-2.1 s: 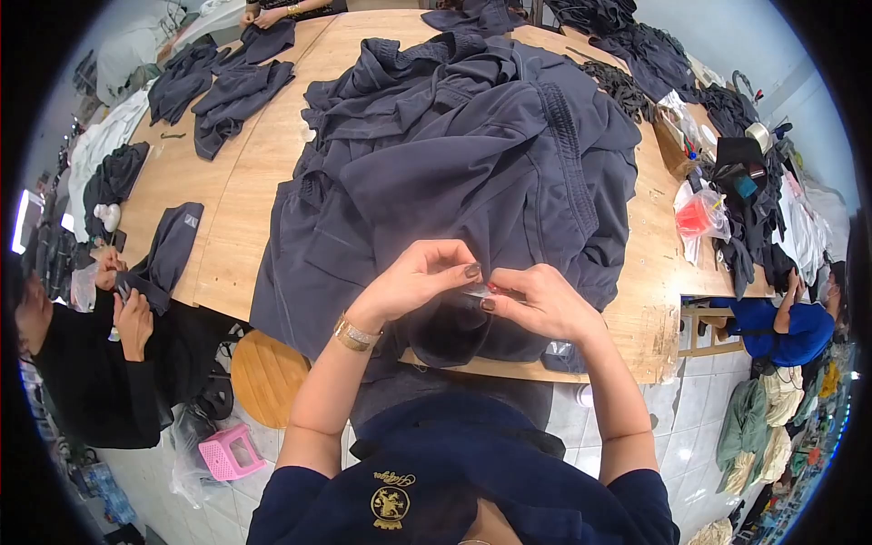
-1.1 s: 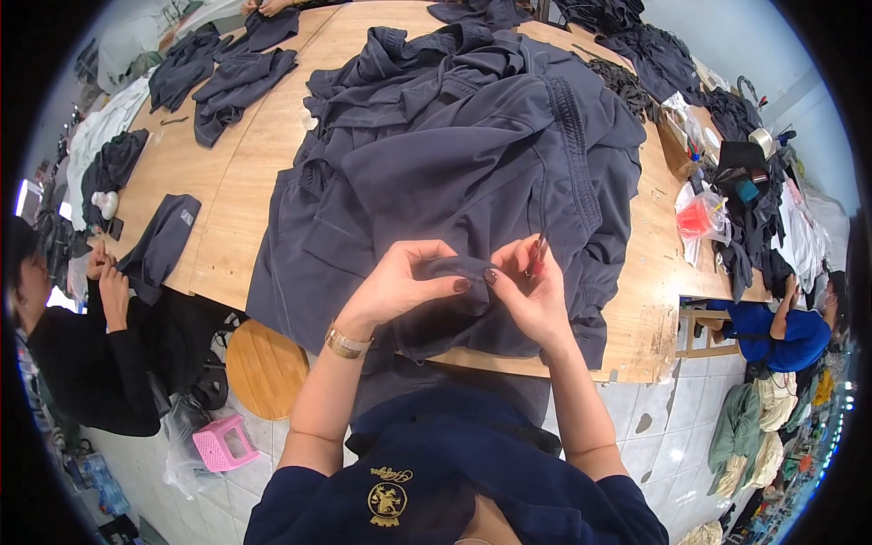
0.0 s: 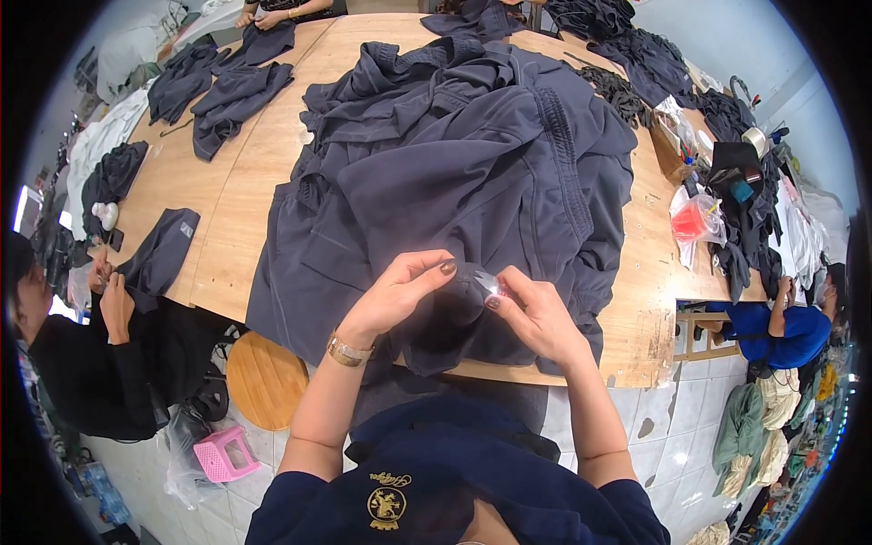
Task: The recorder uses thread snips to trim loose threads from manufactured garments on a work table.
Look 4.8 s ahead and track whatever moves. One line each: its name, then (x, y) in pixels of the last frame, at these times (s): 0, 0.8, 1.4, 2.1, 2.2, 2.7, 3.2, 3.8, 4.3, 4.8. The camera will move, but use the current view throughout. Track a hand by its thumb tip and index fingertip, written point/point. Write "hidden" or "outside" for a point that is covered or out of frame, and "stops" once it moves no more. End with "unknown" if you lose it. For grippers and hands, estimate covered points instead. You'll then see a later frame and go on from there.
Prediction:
red-handled thread snips: (493, 287) (493, 285) (511, 266) (525, 259) (540, 262) (571, 291) (618, 265) (605, 137) (642, 191) (606, 243)
dark grey shorts: (456, 211) (457, 208) (450, 240) (446, 233) (446, 226) (446, 223) (467, 223) (452, 179) (468, 196) (456, 274)
left hand: (452, 267)/(462, 277) (459, 268)/(455, 288) (461, 262)/(451, 284) (395, 321)/(405, 319) (387, 302)/(402, 290) (313, 272)/(307, 264) (379, 305)/(381, 287) (316, 201)/(328, 200) (308, 232)/(295, 215) (393, 234)/(359, 199)
right hand: (488, 300)/(507, 295) (493, 296)/(512, 294) (503, 277)/(521, 274) (476, 277)/(505, 276) (492, 273)/(520, 274) (526, 285)/(550, 299) (573, 261)/(598, 271) (570, 135)/(588, 141) (594, 205)/(621, 207) (569, 233)/(574, 250)

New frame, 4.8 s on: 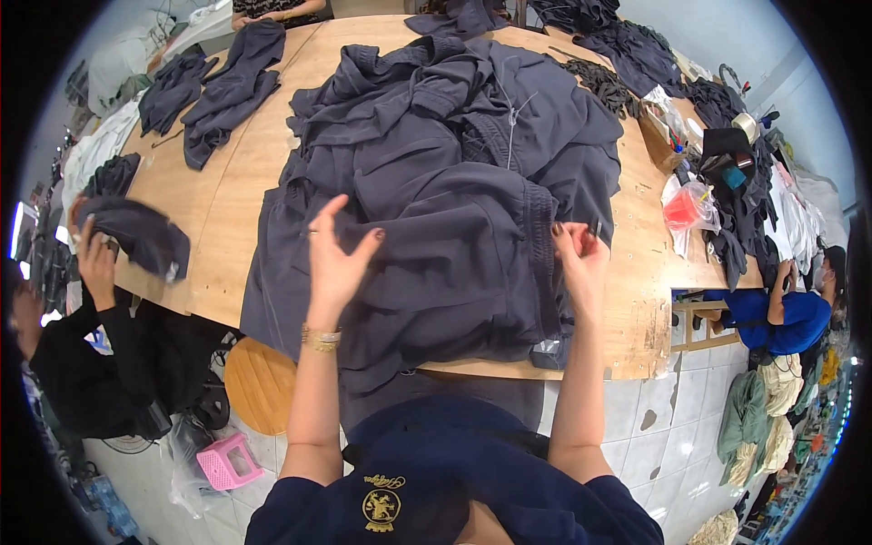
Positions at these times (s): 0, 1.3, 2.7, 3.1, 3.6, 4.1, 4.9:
red-handled thread snips: (594, 234) hidden hidden hidden hidden (655, 240) (620, 295)
dark grey shorts: (443, 272) (557, 362) (551, 287) (681, 398) (634, 283) (199, 96) (222, 122)
long white thread: (512, 125) (512, 125) (512, 125) (512, 125) (512, 125) (512, 125) (504, 251)
left hand: (378, 234)/(344, 202) (430, 368)/(442, 325) (511, 356)/(560, 282) (395, 331)/(391, 314) (542, 429)/(552, 317) (178, 57)/(135, 28) (401, 227)/(399, 222)
right hand: (556, 225)/(562, 243) (691, 342)/(690, 339) (657, 383)/(665, 371) (647, 326)/(660, 324) (657, 208)/(667, 213) (617, 231)/(615, 235) (584, 284)/(597, 302)

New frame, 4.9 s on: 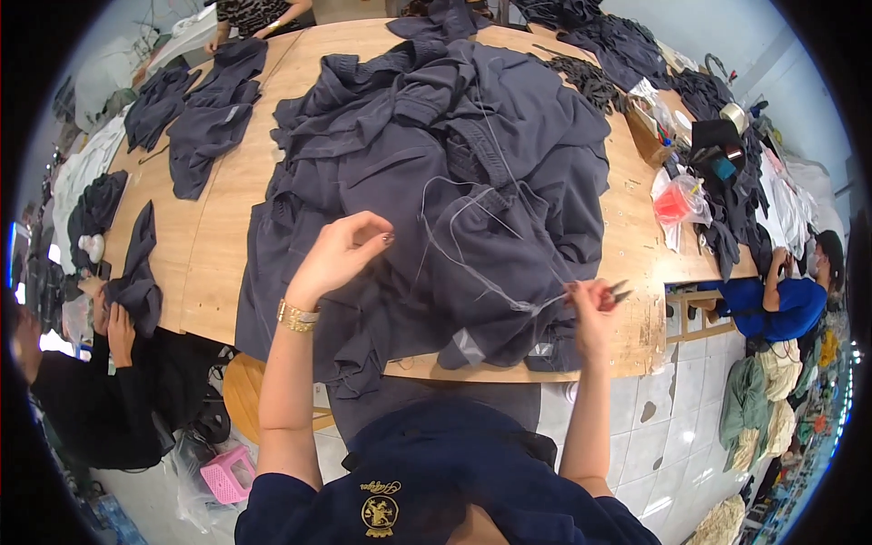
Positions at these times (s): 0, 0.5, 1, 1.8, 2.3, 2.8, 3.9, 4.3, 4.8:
red-handled thread snips: (612, 294) (686, 464) (622, 515) (467, 251) (469, 228) (490, 270) (536, 298) (528, 287) (488, 305)
dark grey shorts: (493, 279) (493, 279) (506, 284) (383, 288) (378, 293) (375, 304) (399, 332) (425, 331) (422, 334)
left hand: (388, 238)/(387, 232) (423, 221)/(421, 207) (458, 233)/(456, 216) (309, 216)/(294, 191) (327, 245)/(337, 247) (366, 295)/(359, 274) (360, 279)/(339, 273) (419, 292)/(405, 286) (429, 286)/(419, 274)
right hand: (575, 285)/(588, 302) (681, 445)/(681, 457) (614, 510)/(613, 515) (438, 243)/(464, 255) (435, 225)/(462, 243) (430, 266)/(460, 287) (480, 304)/(515, 314) (497, 266)/(520, 287) (453, 300)/(479, 311)

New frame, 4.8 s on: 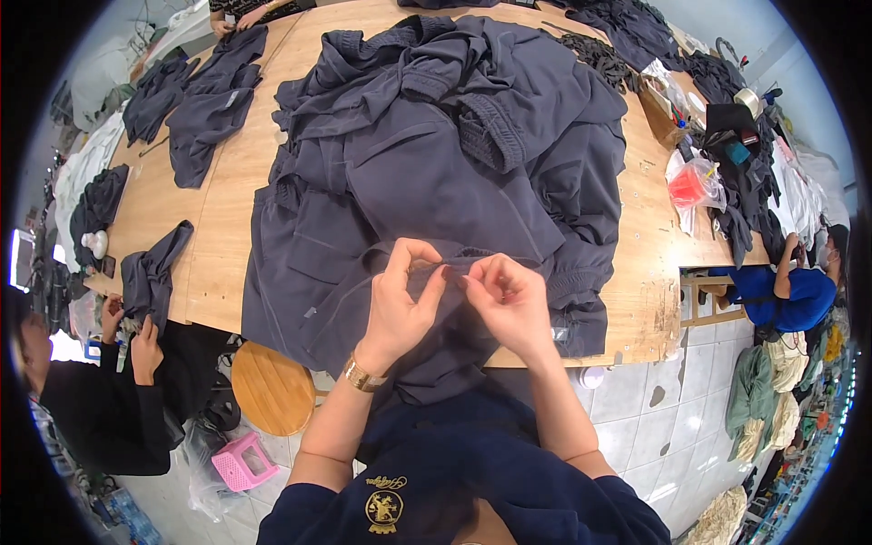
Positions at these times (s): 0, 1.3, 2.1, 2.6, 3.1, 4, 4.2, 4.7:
red-handled thread snips: (505, 289) (516, 297) (548, 286) (508, 285) (499, 296) (498, 296) (539, 291) (509, 264)
left hand: (444, 270)/(433, 257) (479, 290)/(471, 273) (467, 279)/(458, 262) (448, 262)/(441, 253) (448, 260)/(441, 254) (452, 266)/(443, 256) (454, 262)/(447, 255) (455, 267)/(457, 257)
right hand: (468, 284)/(496, 296) (499, 286)/(512, 299) (501, 291)/(525, 308) (495, 299)/(516, 294) (487, 307)/(513, 303) (488, 307)/(514, 299) (506, 289)/(519, 289) (475, 275)/(482, 274)

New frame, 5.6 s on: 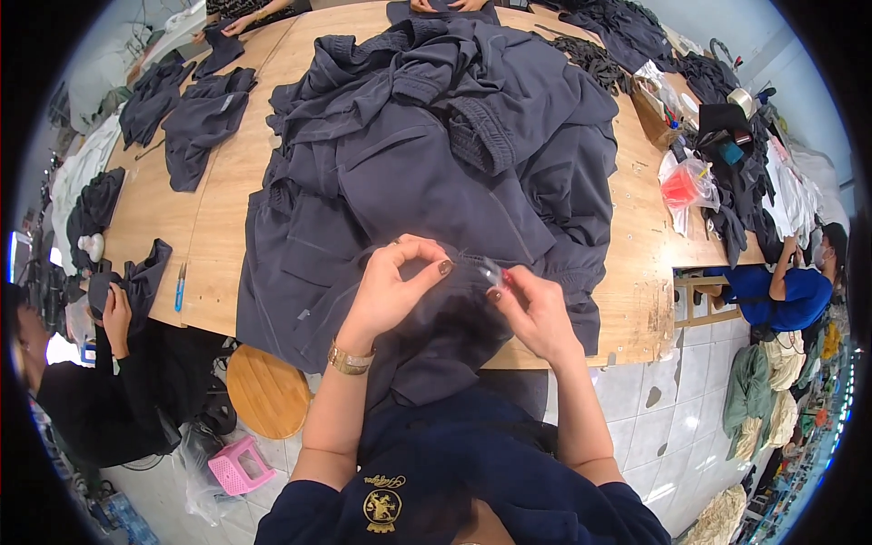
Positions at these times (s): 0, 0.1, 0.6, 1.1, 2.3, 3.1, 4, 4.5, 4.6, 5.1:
red-handled thread snips: (497, 277) (485, 286) (476, 285) (495, 272) (495, 274) (509, 250) (481, 283) (478, 283) (477, 283) (501, 262)
left hand: (446, 269)/(443, 264) (447, 266)/(445, 265) (451, 265)/(447, 266) (443, 280)/(440, 245) (435, 288)/(439, 290) (437, 283)/(437, 282) (437, 277)/(440, 282) (440, 279)/(443, 285) stops
right hand: (490, 291)/(507, 290) (481, 301)/(503, 296) (473, 299)/(498, 289) (467, 284)/(477, 262) (473, 263)/(466, 259) (484, 257)/(481, 255) (475, 298)/(498, 289) (473, 298)/(498, 282) (473, 298)/(498, 282) (488, 275)/(495, 275)

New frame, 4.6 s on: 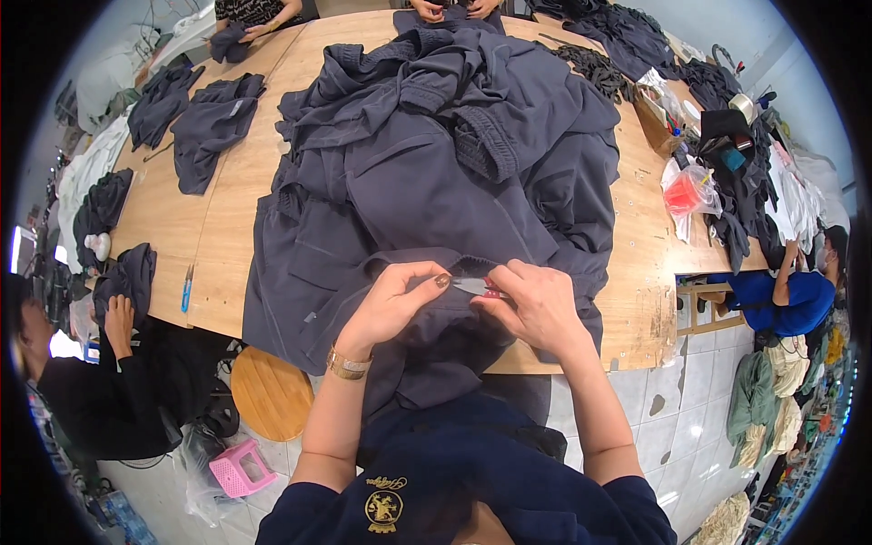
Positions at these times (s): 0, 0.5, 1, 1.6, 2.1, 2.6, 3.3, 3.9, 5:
red-handled thread snips: (481, 287) (505, 267) (491, 286) (496, 282) (490, 286) (492, 294) (489, 295) (487, 304) (499, 292)
right hand: (477, 302)/(502, 287) (492, 279)/(499, 279) (483, 301)/(502, 284) (483, 299)/(503, 282) (482, 300)/(500, 283) (482, 308)/(507, 301) (480, 310)/(504, 300) (478, 320)/(506, 308) (483, 311)/(503, 298)

